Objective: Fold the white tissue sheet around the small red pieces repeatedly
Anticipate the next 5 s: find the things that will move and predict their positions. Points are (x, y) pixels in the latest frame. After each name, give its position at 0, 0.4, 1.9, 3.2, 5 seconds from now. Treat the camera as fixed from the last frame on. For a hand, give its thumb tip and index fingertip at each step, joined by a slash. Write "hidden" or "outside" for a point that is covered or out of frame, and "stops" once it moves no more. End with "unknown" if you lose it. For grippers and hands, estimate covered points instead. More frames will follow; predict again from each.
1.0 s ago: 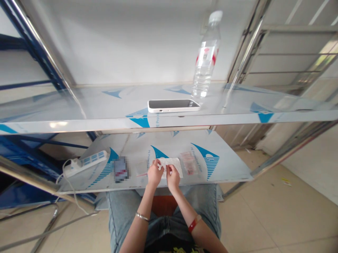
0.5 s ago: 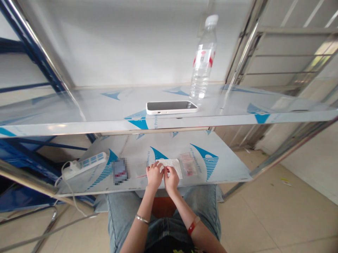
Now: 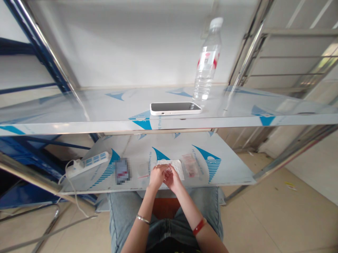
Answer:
small clear plastic bag: (166, 171) (167, 170) (165, 171) (178, 168) (164, 168)
left hand: (163, 172)/(170, 167) (162, 172)/(170, 170) (161, 171)/(164, 167) (158, 170)/(158, 168) (160, 165)/(161, 164)

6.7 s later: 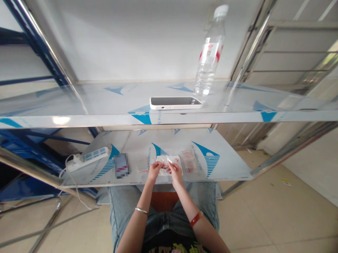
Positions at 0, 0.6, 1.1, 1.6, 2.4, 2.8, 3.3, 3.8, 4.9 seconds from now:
small clear plastic bag: (165, 162) (163, 158) (165, 165) (166, 168) (168, 169) (168, 169) (163, 167) (152, 160) (142, 165)
left hand: (164, 162)/(162, 167) (167, 164)/(166, 167) (166, 162)/(167, 168) (167, 161)/(165, 173) (169, 163)/(165, 174) (168, 164)/(165, 174) (163, 163)/(163, 167) (148, 161)/(147, 159) (137, 170)/(135, 165)
right hand: (169, 163)/(169, 167) (167, 163)/(167, 167) (169, 163)/(168, 167) (166, 166)/(166, 173) (171, 165)/(174, 171) (173, 164)/(175, 170) (168, 165)/(166, 170) (157, 162)/(157, 158) (163, 165)/(161, 160)

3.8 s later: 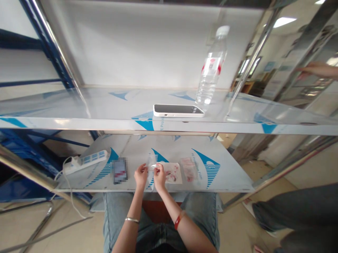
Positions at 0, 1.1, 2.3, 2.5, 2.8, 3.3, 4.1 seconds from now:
small clear plastic bag: (151, 166) (140, 171) hidden hidden hidden hidden hidden
small clear plastic bag: hidden hidden (188, 166) (187, 164) (169, 165) (164, 168) (161, 169)
left hand: (147, 167)/(146, 164) (136, 176)/(133, 171) (148, 171)/(150, 168) (151, 170)/(153, 167) (162, 168)/(161, 164) (161, 167)/(162, 166) (159, 168)/(163, 165)
right hand: (156, 169)/(156, 165) (162, 172)/(160, 167) (189, 172)/(190, 169) (190, 169)/(190, 165) (173, 164)/(171, 164) (166, 164)/(169, 166) (162, 165)/(161, 167)

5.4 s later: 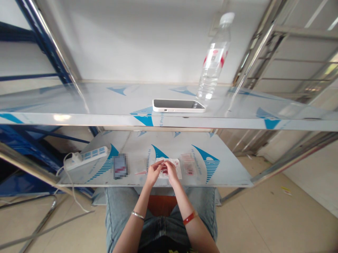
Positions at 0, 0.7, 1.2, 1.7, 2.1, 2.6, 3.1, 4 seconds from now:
left hand: (163, 164)/(165, 161) (163, 164)/(165, 164) (161, 167)/(164, 167) (158, 167)/(159, 163) (158, 167)/(159, 165) (155, 167)/(159, 165) (156, 167)/(157, 160) (157, 166)/(162, 165)
right hand: (165, 163)/(163, 164) (164, 163)/(162, 165) (163, 164)/(162, 168) (162, 167)/(161, 172) (161, 167)/(160, 172) (160, 168)/(158, 170) (159, 168)/(158, 173) (165, 162)/(158, 168)

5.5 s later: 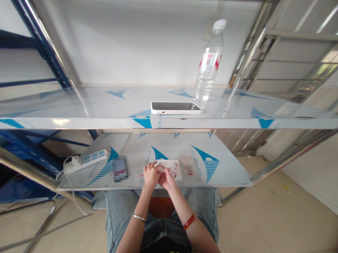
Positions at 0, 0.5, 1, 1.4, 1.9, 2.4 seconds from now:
small clear plastic bag: (161, 171) (161, 171) (160, 168) (157, 170) (176, 167) (179, 168)
left hand: (158, 171)/(161, 164) (161, 170)/(162, 172) (153, 164)/(160, 165) (155, 169)/(158, 163) (157, 175)/(157, 170) unknown
right hand: (161, 166)/(160, 167) (162, 166)/(163, 167) (155, 169)/(161, 165) (152, 172)/(160, 164) (170, 167)/(176, 166) (176, 167)/(178, 167)

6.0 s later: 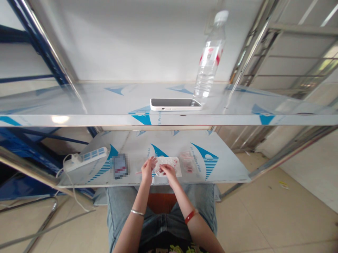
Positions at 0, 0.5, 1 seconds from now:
small clear plastic bag: (157, 167) (157, 168) (161, 161)
left hand: (152, 158)/(154, 157) (150, 157)/(153, 157) (161, 162)/(161, 165)

